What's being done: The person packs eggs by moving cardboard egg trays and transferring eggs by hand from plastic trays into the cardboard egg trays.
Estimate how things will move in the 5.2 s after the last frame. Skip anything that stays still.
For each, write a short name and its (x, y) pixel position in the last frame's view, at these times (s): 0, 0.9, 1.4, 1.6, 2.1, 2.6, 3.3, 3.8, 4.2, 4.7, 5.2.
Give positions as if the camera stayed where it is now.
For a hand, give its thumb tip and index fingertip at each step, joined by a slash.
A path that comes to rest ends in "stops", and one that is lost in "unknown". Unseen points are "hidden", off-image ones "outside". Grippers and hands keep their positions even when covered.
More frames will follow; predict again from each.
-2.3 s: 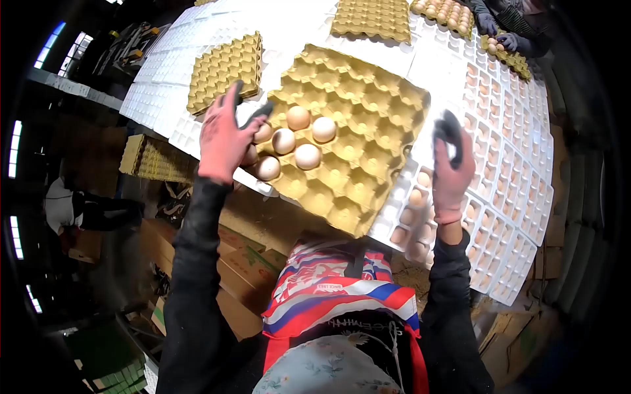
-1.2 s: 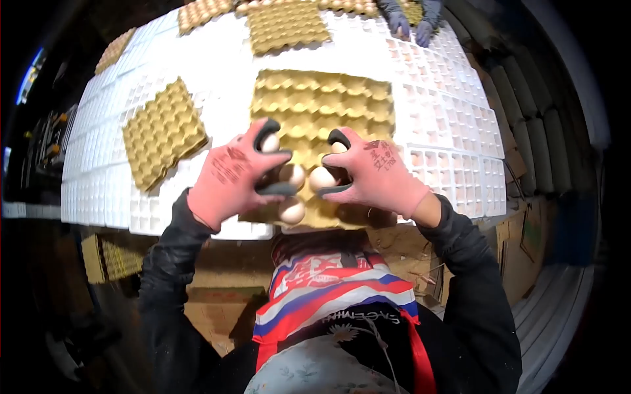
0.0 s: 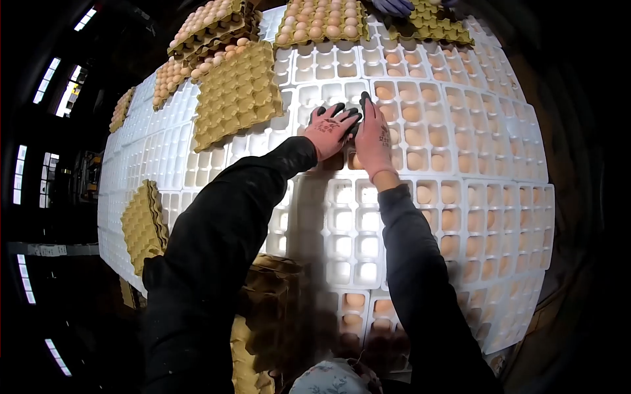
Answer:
yellow cardboard egg tray: (264, 320) (228, 298) (114, 162) (187, 84) (81, 113) (197, 63) (231, 81) (232, 81) (212, 72) (91, 202) (136, 217)
empty yellow cardboard egg trays: (237, 94) (237, 94) (237, 94) (237, 94) (237, 94) (237, 94) (237, 94) (237, 94) (207, 124) hidden hidden
handful of eggs: (333, 123) (310, 150) (310, 150) (310, 150) (310, 150) (310, 150) hidden hidden hidden hidden hidden
handful of eggs: (363, 143) (343, 152) (343, 152) (343, 152) (343, 152) (343, 152) hidden hidden hidden hidden hidden
pale egg: hidden (155, 388) hidden hidden hidden (362, 193) stops
left hand: (350, 138)/(358, 116) (166, 332)/(157, 314) (94, 237)/(95, 227) (137, 136)/(137, 131) (70, 182)/(70, 171) (148, 104)/(151, 100) (180, 105)/(186, 111) (186, 112)/(193, 121) (162, 121)/(167, 110) (76, 268)/(66, 256) (135, 284)/(139, 273)
right hand: (365, 120)/(366, 98) outside/(148, 385) (358, 209)/(361, 189) (326, 186)/(330, 163) (319, 230)/(320, 212) (285, 239)/(282, 219) (238, 113)/(262, 101) (253, 98)/(272, 88) (245, 89)/(245, 94) (90, 220)/(79, 216) (100, 196)/(99, 186)

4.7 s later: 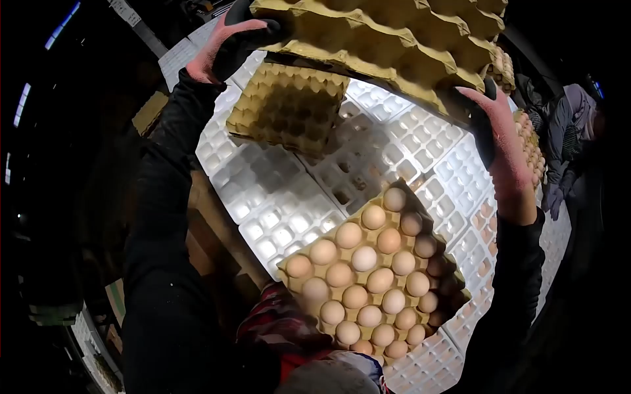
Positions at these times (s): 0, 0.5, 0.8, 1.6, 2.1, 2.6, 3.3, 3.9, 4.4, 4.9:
yellow cardboard egg tray: (385, 44) (302, 83) (317, 96) (334, 73) (392, 56) stops
stack of empty cardboard egg trays: (288, 106) hidden hidden (334, 88) (385, 68) stops
handful of eggs: hidden hidden hidden hidden (396, 181) (389, 141) (420, 239) (448, 165) (454, 174) (454, 174)
handful of eggs: hidden hidden hidden hidden hidden (453, 245) (446, 287) (460, 191) (468, 197) (468, 197)
left hand: (253, 42)/(269, 14) (221, 132)/(234, 126) (248, 144)/(257, 138) (265, 55)/(273, 48) (379, 96)/(395, 91) (382, 126)/(399, 127) (396, 252)/(415, 244) (437, 166)/(455, 167) (501, 190)/(507, 180) (451, 261)/(465, 245)
right hand: (466, 105)/(458, 78) (358, 42)/(354, 31) (352, 47)/(348, 39) (365, 73)/(367, 70) (461, 148)/(466, 138) (470, 241)/(462, 222) (454, 301)/(471, 298) (463, 193)/(475, 190) (506, 257)/(508, 241) (503, 341)/(504, 316)

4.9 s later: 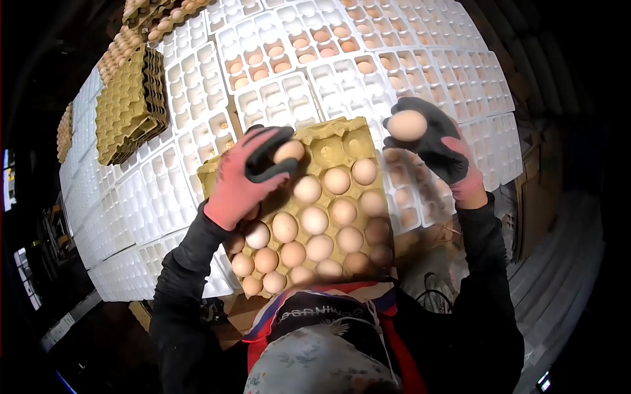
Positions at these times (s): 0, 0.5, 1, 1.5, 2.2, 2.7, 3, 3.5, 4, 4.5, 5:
yellow cardboard egg tray: (304, 212) (304, 212) (304, 212) (304, 212) (304, 212) (299, 206) (294, 209) (188, 236) (191, 226) stops
stack of egg-filled cardboard trays: hidden hidden hidden hidden (298, 204) (303, 213) (312, 202) (212, 221) (223, 205) stops
handful of eggs: (288, 153) (292, 183) (232, 182) (328, 88) (332, 83) stops
handful of eggs: (406, 125) (386, 166) (423, 103) (363, 88) (369, 93) stops
handful of eggs: hidden hidden hidden hidden hidden hidden hidden hidden (175, 248) (120, 265) (137, 266)
handful of eggs: hidden hidden hidden hidden hidden hidden hidden (241, 209) (211, 233) (212, 227) (194, 246)
left hand: (279, 166)/(275, 133) (300, 199)/(291, 173) (235, 221)/(241, 176) (321, 102)/(333, 83) (190, 72)/(196, 62) (251, 213)/(253, 199) (240, 228)/(243, 211) (144, 246)/(152, 233) (192, 246)/(175, 216) (115, 254)/(127, 246) (154, 271)/(144, 253)
right hand: (439, 132)/(406, 105) (388, 184)/(362, 150) (448, 83)/(402, 72) (368, 92)/(372, 76) (372, 175)/(376, 159) (368, 186)/(358, 176) (310, 187)/(306, 177) (239, 208)/(228, 211) (218, 236)/(191, 213) (223, 240)/(201, 220) (195, 260)/(192, 237)

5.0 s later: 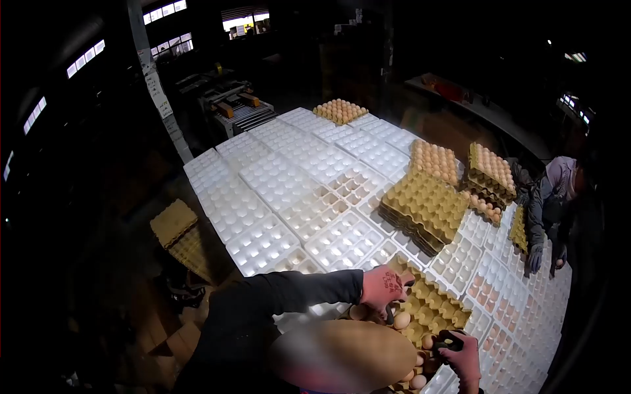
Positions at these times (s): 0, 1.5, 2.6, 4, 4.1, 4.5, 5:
handful of eggs: (396, 300) (502, 364) (501, 365) hidden hidden hidden hidden
handful of eggs: (439, 343) (483, 374) (507, 372) hidden hidden hidden hidden
handful of eggs: hidden hidden hidden (398, 361) (400, 361) outside outside
handful of eggs: hidden hidden hidden (424, 379) outside outside outside
left hand: (382, 313)/(394, 299) (494, 369)/(488, 360) (465, 381)/(481, 363) (386, 356)/(393, 350) (383, 369)/(395, 358) outside outside
right hand: (439, 350)/(444, 339) (479, 378)/(487, 370) (479, 381)/(488, 368) (424, 386)/(427, 374) outside/(457, 386) outside outside

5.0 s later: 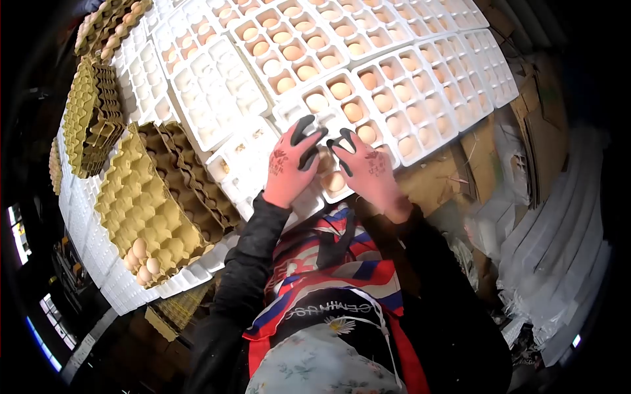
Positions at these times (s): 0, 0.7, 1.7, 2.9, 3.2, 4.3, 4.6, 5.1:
yellow cardboard egg tray: (150, 207) (150, 207) (150, 207) (150, 207) (160, 213) (64, 112) (82, 127) (80, 124)
yellow-green cardboard egg tray: (77, 110) (77, 110) (77, 110) (77, 110) (77, 110) (71, 141) (82, 152) hidden
handful of eggs: (136, 262) (131, 272) (118, 284) (197, 58) hidden hidden hidden hidden
handful of eggs: (147, 260) (148, 257) (115, 250) (215, 64) hidden hidden hidden hidden
handful of eggs: hidden hidden hidden hidden hidden (110, 197) (110, 197) (87, 208)
handful of eggs: hidden hidden hidden hidden hidden hidden (136, 150) (103, 167)
left hand: (315, 157)/(320, 129) (132, 268)/(109, 244) (127, 297)/(117, 278) (203, 71)/(212, 50) (88, 123)/(81, 99) (56, 175)/(56, 167) (60, 180)/(56, 180) (87, 213)/(85, 198)
right hand: (344, 166)/(335, 149) (136, 266)/(122, 251) (94, 270)/(107, 261) (196, 73)/(194, 51) (175, 201)/(178, 176) (60, 112)/(58, 99) (74, 128)/(72, 107) (80, 189)/(83, 180)

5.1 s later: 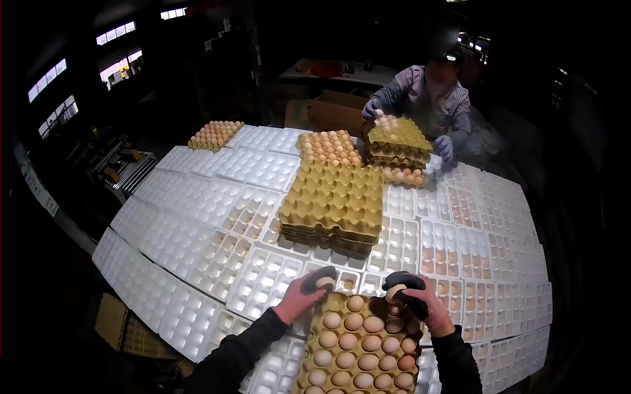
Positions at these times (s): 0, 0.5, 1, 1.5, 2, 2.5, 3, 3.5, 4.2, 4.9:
handful of eggs: (324, 284) (329, 314) (358, 309) (448, 363) (429, 327) (434, 317) hidden hidden hidden hidden
handful of eggs: (396, 295) (402, 296) (387, 324) (462, 360) (448, 333) (452, 323) hidden hidden hidden hidden
handful of eggs: hidden hidden hidden hidden hidden hidden (394, 307) (382, 309) (376, 317) (444, 365)
handful of eggs: hidden hidden hidden hidden hidden hidden (420, 310) (423, 321) (437, 333) (469, 371)
left hand: (327, 291)/(329, 273) (329, 322)/(331, 304) (356, 322)/(358, 298) (449, 377)/(455, 362) (437, 335)/(432, 334) (448, 316)/(451, 300) (394, 318)/(404, 298) (393, 307)/(386, 308) (385, 310)/(394, 300) (434, 380)/(447, 362)
right hand: (396, 294)/(389, 285) (416, 297)/(405, 276) (395, 338)/(399, 326) (468, 367)/(473, 357) (452, 344)/(458, 331) (470, 312)/(478, 300) (418, 317)/(419, 302) (417, 328)/(415, 317) (435, 333)/(431, 319) (477, 364)/(468, 362)

